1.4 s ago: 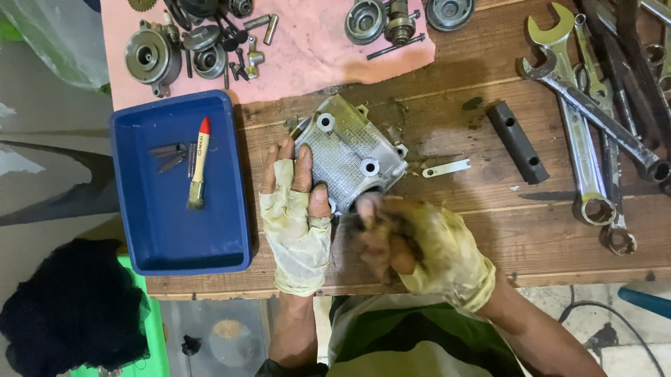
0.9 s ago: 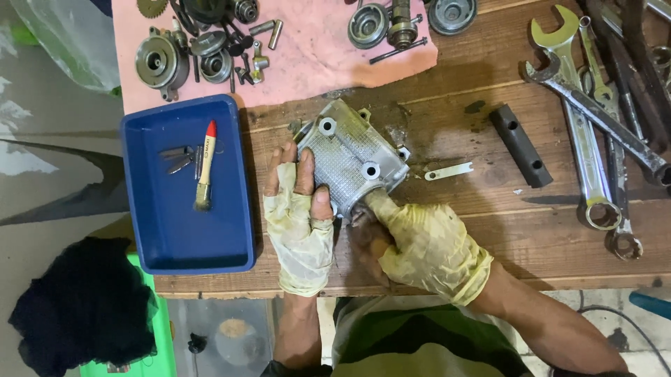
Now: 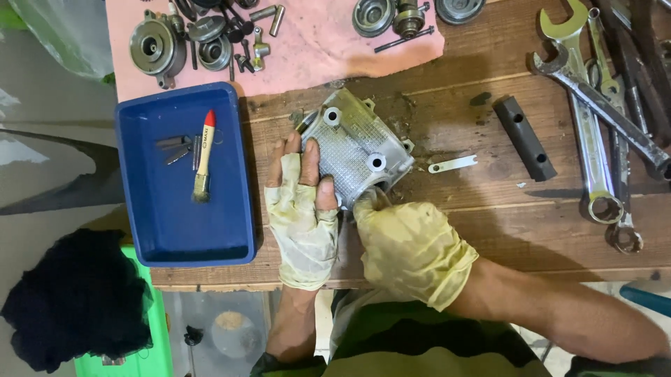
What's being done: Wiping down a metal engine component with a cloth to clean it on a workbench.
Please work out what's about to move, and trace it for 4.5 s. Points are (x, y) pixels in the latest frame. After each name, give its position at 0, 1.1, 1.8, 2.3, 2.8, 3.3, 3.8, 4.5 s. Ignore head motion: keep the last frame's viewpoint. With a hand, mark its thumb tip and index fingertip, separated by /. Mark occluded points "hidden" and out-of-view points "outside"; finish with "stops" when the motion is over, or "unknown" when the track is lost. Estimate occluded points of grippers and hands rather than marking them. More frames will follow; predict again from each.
brown dirty cloth: (367, 201) (369, 200) (393, 241) (393, 232) (368, 232) (402, 233) (362, 223) (375, 237)
right hand: (362, 253)/(354, 211) (349, 246)/(336, 224) (396, 231)/(383, 211) (401, 215)/(396, 195) (364, 235)/(368, 213) (407, 214)/(407, 191) (374, 250)/(376, 201) (386, 239)/(391, 215)

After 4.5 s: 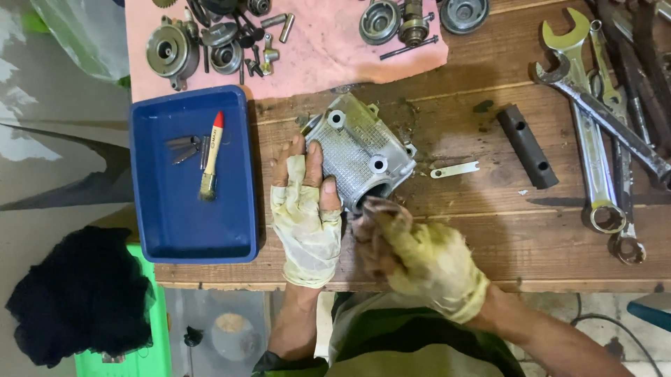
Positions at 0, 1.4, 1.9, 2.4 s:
brown dirty cloth: (375, 237) (371, 240) (375, 247) (372, 250)
right hand: (387, 239)/(392, 214) (376, 254)/(384, 229) (380, 221)/(382, 210) (364, 221)/(363, 193)

